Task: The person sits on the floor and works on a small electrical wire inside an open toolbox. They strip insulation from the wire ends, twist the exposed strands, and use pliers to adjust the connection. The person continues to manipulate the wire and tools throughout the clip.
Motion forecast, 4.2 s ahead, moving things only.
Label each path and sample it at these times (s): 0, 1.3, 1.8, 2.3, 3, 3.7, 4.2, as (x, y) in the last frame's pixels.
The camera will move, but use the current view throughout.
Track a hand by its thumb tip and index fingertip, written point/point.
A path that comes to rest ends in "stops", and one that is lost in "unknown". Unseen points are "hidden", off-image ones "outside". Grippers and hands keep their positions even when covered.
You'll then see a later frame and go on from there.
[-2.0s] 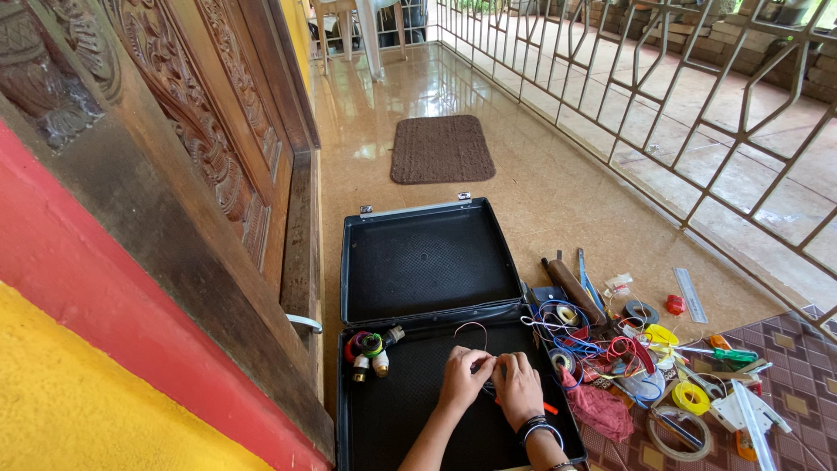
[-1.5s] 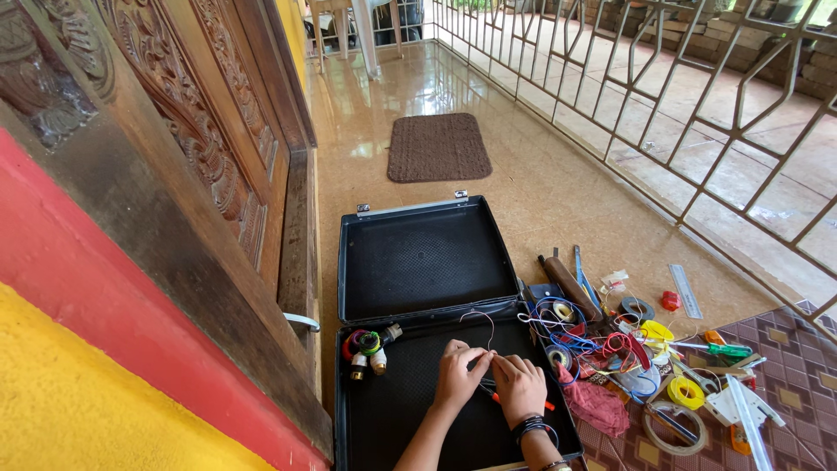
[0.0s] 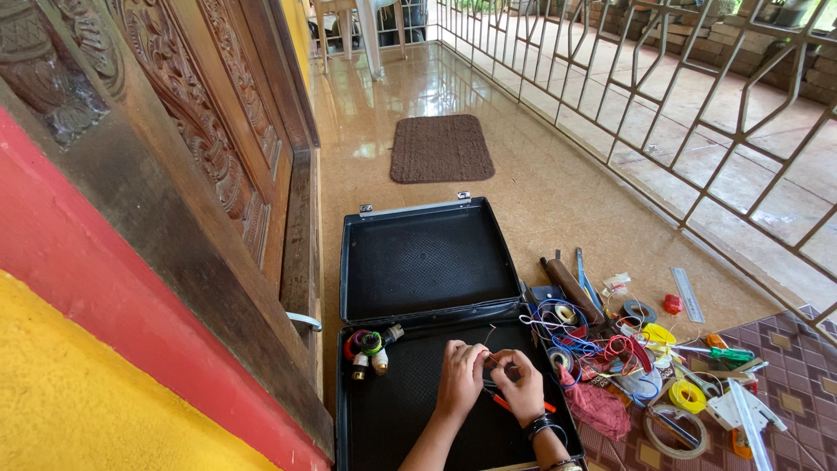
thin red and white electrical wire: (488, 353) (470, 349) (481, 350) (489, 353) (500, 359) stops
left hand: (485, 352)/(485, 352) (462, 338)/(463, 341) (478, 348)/(479, 351) (490, 357)/(490, 352) (499, 365)/(499, 357) (499, 359)/(496, 357) (493, 355)/(494, 351)
right hand: (496, 369)/(500, 365) (488, 366)/(488, 367) (482, 372)/(488, 352) (497, 364)/(495, 357) stops

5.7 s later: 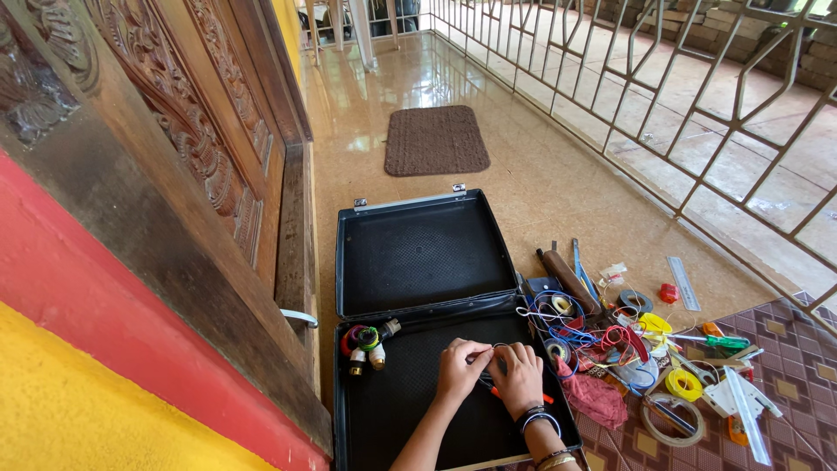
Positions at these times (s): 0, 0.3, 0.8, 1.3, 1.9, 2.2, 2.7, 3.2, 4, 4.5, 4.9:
thin red and white electrical wire: (494, 347) (494, 349) (472, 343) (459, 329) (483, 348) (482, 348) (489, 349) (490, 356) (485, 352) stops
left hand: (491, 351)/(489, 346) (490, 355)/(492, 351) (468, 334)/(468, 333) (438, 326)/(437, 324) (483, 343)/(482, 342) (483, 347)/(483, 345) (487, 354)/(486, 350) (487, 351)/(488, 350) (478, 346)/(482, 342) (475, 344)/(477, 344) (483, 347)/(480, 345)
right hand: (491, 361)/(497, 352) (491, 361)/(499, 359) (497, 365)/(499, 362) (513, 355)/(514, 351) (490, 356)/(489, 347) (497, 359)/(490, 348) (494, 354)/(495, 350) (497, 349)/(495, 344) (489, 357)/(489, 350) (481, 359)/(488, 352) (488, 361)/(489, 352)

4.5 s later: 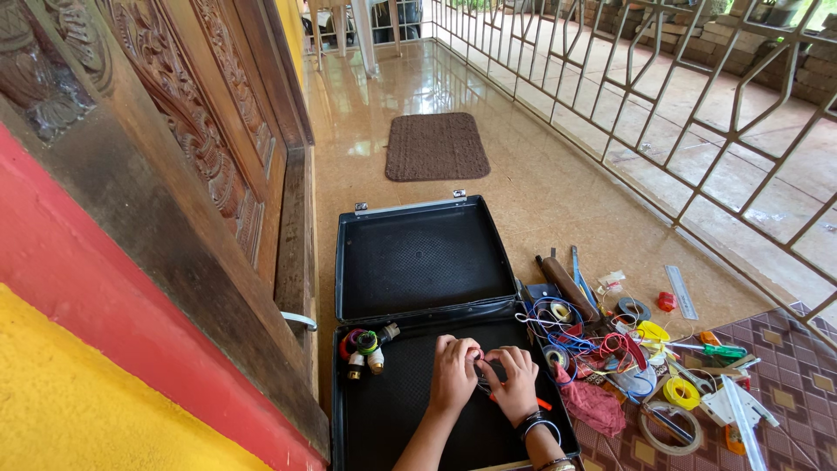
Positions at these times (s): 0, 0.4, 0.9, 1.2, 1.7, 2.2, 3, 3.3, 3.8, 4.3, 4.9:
left hand: (473, 349)/(476, 349) (481, 352)/(479, 350) (479, 351)/(477, 352) (481, 351)/(479, 353) (487, 355)/(482, 354) (494, 358)/(488, 352) (485, 352)/(484, 349) stops
right hand: (480, 365)/(487, 357) (486, 367)/(487, 358) (486, 367)/(485, 357) (486, 366)/(486, 356) (487, 365)/(490, 358) (495, 367)/(496, 358) (509, 347)/(498, 359) (507, 348)/(498, 361) (489, 362)/(492, 340) (493, 357)/(491, 354) (492, 361)/(491, 357)

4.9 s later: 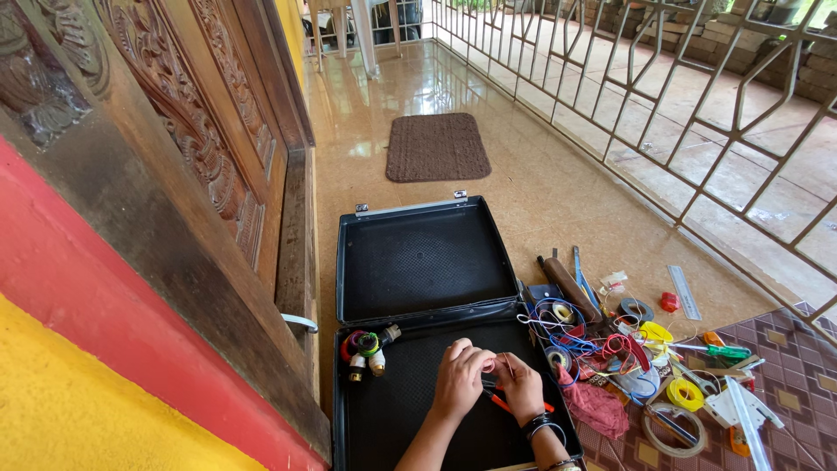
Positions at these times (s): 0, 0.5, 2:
left hand: (486, 360)/(491, 356) (478, 351)/(480, 352) (490, 358)/(481, 334)

